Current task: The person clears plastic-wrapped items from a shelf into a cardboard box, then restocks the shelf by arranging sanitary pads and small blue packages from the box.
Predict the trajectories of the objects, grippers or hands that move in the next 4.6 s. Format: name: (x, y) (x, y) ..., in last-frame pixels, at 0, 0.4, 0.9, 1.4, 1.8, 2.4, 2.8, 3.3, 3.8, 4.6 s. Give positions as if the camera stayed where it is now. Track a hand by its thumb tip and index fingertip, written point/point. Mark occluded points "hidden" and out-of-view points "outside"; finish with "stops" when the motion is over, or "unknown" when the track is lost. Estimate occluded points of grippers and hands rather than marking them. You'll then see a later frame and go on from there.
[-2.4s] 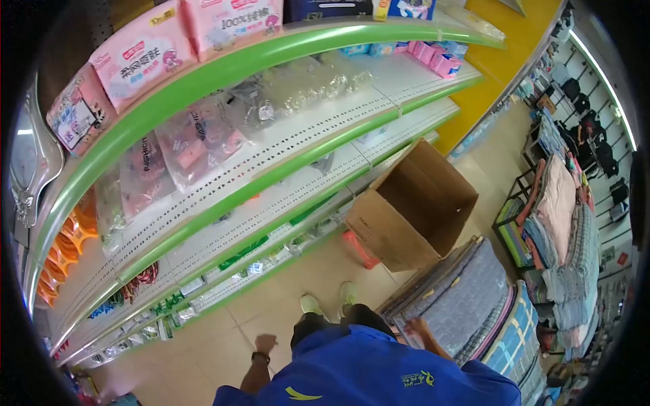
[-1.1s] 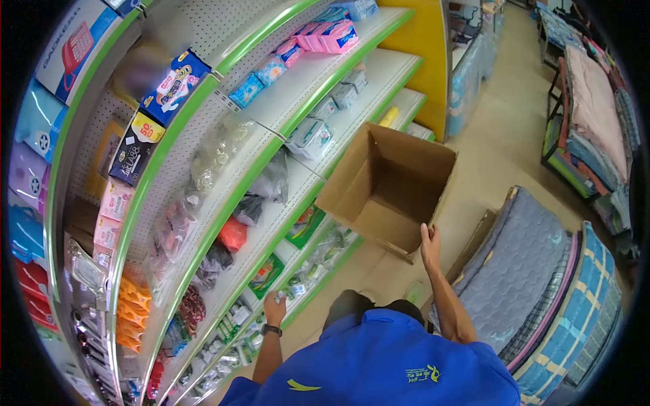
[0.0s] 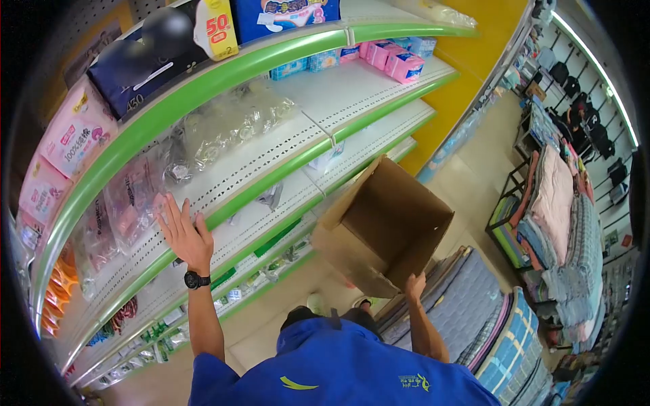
left hand: (196, 213)/(185, 200) (197, 219)/(188, 206) (177, 256)/(169, 247) (170, 245)/(167, 241) (168, 246)/(167, 244) (170, 245)/(164, 241) (222, 233)/(192, 213) (225, 176)/(198, 158) (229, 173)/(208, 161) (230, 175)/(216, 167)
right hand: (413, 274)/(416, 270) (412, 276)/(415, 274) (414, 275)/(416, 274) (414, 275)/(416, 274) (414, 273)/(416, 264) (413, 273)/(415, 264) (414, 274)/(417, 265) (411, 267)/(422, 263) (405, 229)/(430, 215) (262, 104)/(288, 84)

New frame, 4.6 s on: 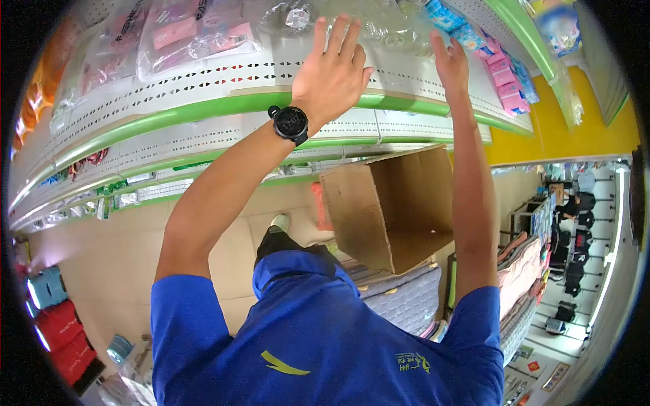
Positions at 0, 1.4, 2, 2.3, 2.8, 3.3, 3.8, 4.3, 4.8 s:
wrapped pale yellow spray bottle: (408, 28) (451, 201) (373, 203) (356, 192) (348, 187) stops
wrapped pale yellow spray bottle: (371, 20) (371, 20) (371, 20) (371, 20) (371, 20) (371, 20) (371, 20) (395, 28) (465, 171)
left hand: (368, 69)/(353, 47) (389, 72)/(383, 57) (384, 72)/(371, 64) (377, 68)/(365, 59) (376, 69)/(353, 64) (370, 67)/(369, 67) (377, 64)/(382, 38) (374, 64)/(374, 47) (371, 64)/(369, 51)
right hand: (432, 34)/(453, 38) (473, 230)/(469, 218) (389, 204)/(383, 210) (370, 197)/(365, 201) (350, 197)/(352, 197) (468, 151)/(471, 150) (420, 27)/(433, 25) (436, 42)/(433, 39) (489, 208)/(481, 187)

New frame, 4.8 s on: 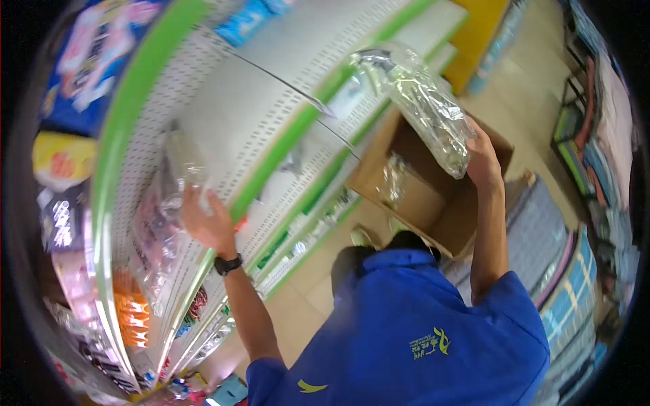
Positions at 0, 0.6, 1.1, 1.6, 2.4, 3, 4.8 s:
wrapped pale yellow spray bottle: (424, 110) (422, 187) (422, 188) (405, 187) stops
wrapped pale yellow spray bottle: (186, 160) (186, 160) (186, 160) (186, 160) (184, 150) (346, 126) (416, 198)
left hand: (208, 193)/(198, 189) (211, 188)/(205, 185) (215, 186)/(209, 184) (211, 190)/(201, 183) (201, 176)/(171, 167) (334, 243)/(328, 236) (226, 176)/(208, 168)
right hand: (471, 141)/(450, 113) (424, 184)/(428, 191) (418, 194)/(426, 189) (413, 199)/(417, 196) (378, 187)/(374, 181) (328, 180)/(326, 143) (421, 191)/(423, 190)

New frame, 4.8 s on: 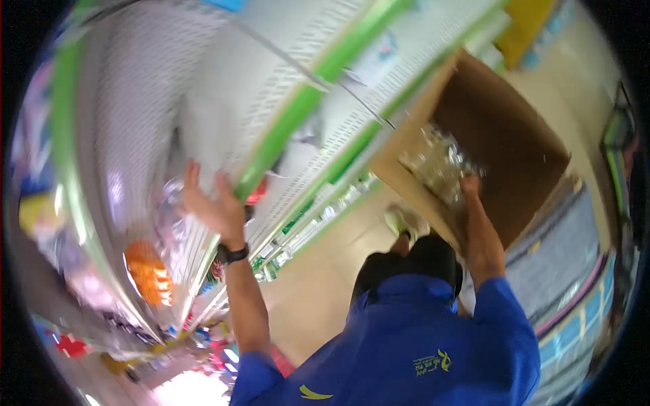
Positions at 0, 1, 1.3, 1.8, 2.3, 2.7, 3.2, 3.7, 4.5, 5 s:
wrapped gray spray bottle: (174, 183) (231, 122) (380, 111) (502, 143) (474, 188) stops
frosted bag of pink items: (171, 223) (171, 223) (171, 223) (171, 223) (171, 223) (171, 223) (164, 207) (170, 212) (165, 233) (204, 222)
left hand: (216, 172)/(195, 165) (216, 241)/(166, 249) (347, 290)/(297, 283) (209, 157)/(196, 146) (217, 150)/(216, 143) (214, 157)/(209, 150) (176, 207)/(149, 214) (182, 215)/(165, 211) (157, 245)/(151, 242) (243, 280)/(239, 280)
right hand: (460, 174)/(462, 173) (329, 247)/(334, 199) (344, 241)/(356, 172) (502, 174)/(502, 167) (470, 188)/(472, 193) (481, 167)/(474, 183) (465, 178)/(470, 181) (428, 170)/(430, 159) (265, 240)/(276, 207) (213, 226)/(218, 212)

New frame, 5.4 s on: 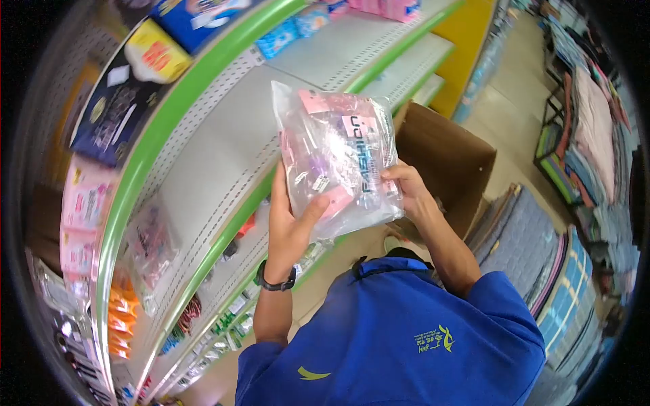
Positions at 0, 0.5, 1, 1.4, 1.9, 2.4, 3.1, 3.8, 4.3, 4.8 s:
frosted bag of pink items: (339, 160) (420, 175) (420, 185) (406, 170) (394, 175) stops
frosted bag of pink items: (150, 244) (150, 244) (150, 244) (150, 244) (150, 244) (151, 247) (217, 182) (446, 179) (420, 180) (414, 175)
left hand: (324, 195)/(285, 156) (324, 156)/(307, 134) (279, 139)/(267, 135) (279, 138)/(264, 138) (200, 193)/(178, 191) (152, 255)/(143, 273) (206, 217)/(192, 199) (348, 241)/(345, 235) (317, 337)/(316, 337) (264, 305)/(263, 306)
right hand: (384, 175)/(361, 153) (434, 187)/(428, 177) (422, 185)/(423, 184) (420, 166)/(420, 180) (423, 195)/(422, 201) (415, 190)/(412, 192) (344, 185)/(320, 174) (450, 177)/(449, 175) (425, 182)/(425, 183) (438, 183)/(429, 189)

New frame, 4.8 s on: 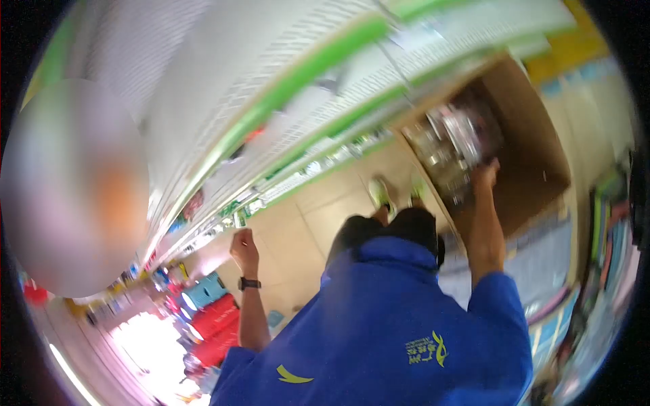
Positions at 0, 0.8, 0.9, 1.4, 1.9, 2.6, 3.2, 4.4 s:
frosted bag of green items: (140, 193) (140, 193) (140, 193) (142, 193) (123, 208) (471, 198) (488, 163) (471, 168)
left hand: (248, 231)/(247, 231) (136, 188)/(128, 192) (138, 190)/(132, 196) (136, 200)/(141, 195) (121, 210)/(127, 198) (408, 229)/(424, 214) (304, 162)/(284, 139) (163, 178)/(159, 173)
right hand: (494, 158)/(482, 156) (481, 174)/(473, 180) (481, 182)/(473, 184) (472, 168)/(464, 168) (240, 192)/(252, 151) (500, 250)/(491, 206) (500, 172)/(499, 166) (418, 200)/(443, 178)

